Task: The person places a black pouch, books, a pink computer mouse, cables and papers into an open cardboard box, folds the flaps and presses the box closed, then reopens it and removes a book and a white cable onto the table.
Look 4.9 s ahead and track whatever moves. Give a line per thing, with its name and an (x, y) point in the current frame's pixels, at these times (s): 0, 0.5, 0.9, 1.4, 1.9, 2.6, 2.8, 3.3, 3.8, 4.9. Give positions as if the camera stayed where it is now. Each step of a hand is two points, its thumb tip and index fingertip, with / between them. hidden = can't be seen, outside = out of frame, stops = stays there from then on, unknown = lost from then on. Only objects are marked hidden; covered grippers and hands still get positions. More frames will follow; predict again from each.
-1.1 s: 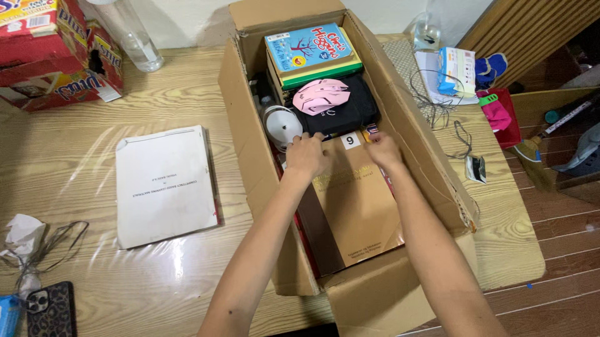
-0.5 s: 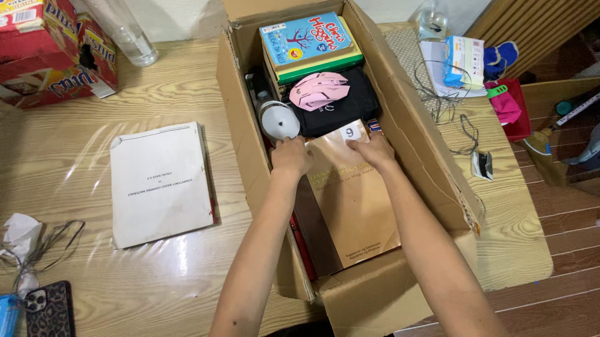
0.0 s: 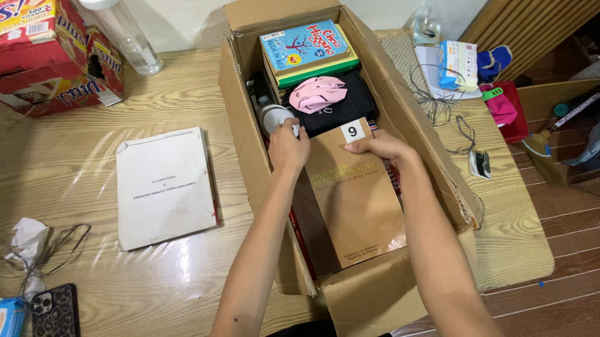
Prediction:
brown textbook with a 9 label: (347, 197) (370, 148) (380, 129) (336, 121) (204, 129) (161, 164) (156, 166) (155, 162) (162, 135) (144, 135)
white booklet: (167, 188) (167, 188) (167, 188) (167, 188) (167, 188) (167, 188) (167, 188) (179, 195) (192, 171) (186, 171)
left hand: (302, 128)/(295, 121) (289, 97)/(288, 87) (340, 155)/(337, 147) (296, 143)/(296, 140) (154, 153)/(169, 150) (147, 178)/(113, 183) (154, 204)/(110, 193) (169, 237)/(138, 204) (182, 208)/(149, 177) (212, 138)/(188, 112)
right hand: (350, 149)/(349, 144) (422, 109)/(423, 90) (434, 90)/(433, 80) (388, 101)/(379, 91) (244, 118)/(237, 107) (202, 146)/(205, 138) (210, 168)/(220, 152) (202, 235)/(209, 188) (213, 204)/(219, 175) (240, 94)/(250, 66)

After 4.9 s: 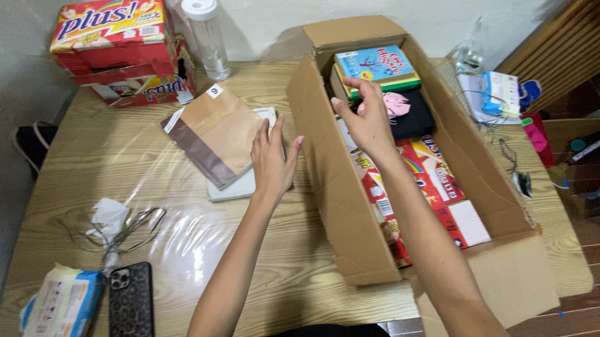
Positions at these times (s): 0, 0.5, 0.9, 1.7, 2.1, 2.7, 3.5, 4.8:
white ribbon roll: (344, 133) (344, 133) (356, 133) (364, 118) (320, 104) (266, 171) (267, 168) (263, 179)
left hand: (299, 140)/(280, 116) (347, 129)/(338, 101) (344, 136)/(341, 128) (355, 138)/(345, 98) (323, 130)/(305, 78) (276, 186)/(253, 153) (279, 170)/(263, 145) (350, 142)/(347, 124)
right hand: (336, 104)/(347, 81) (361, 129)/(368, 115) (351, 152)/(354, 127) (364, 137)/(369, 111) (323, 126)/(333, 96) (268, 176)/(278, 161) (285, 157)/(290, 141) (342, 163)/(346, 146)

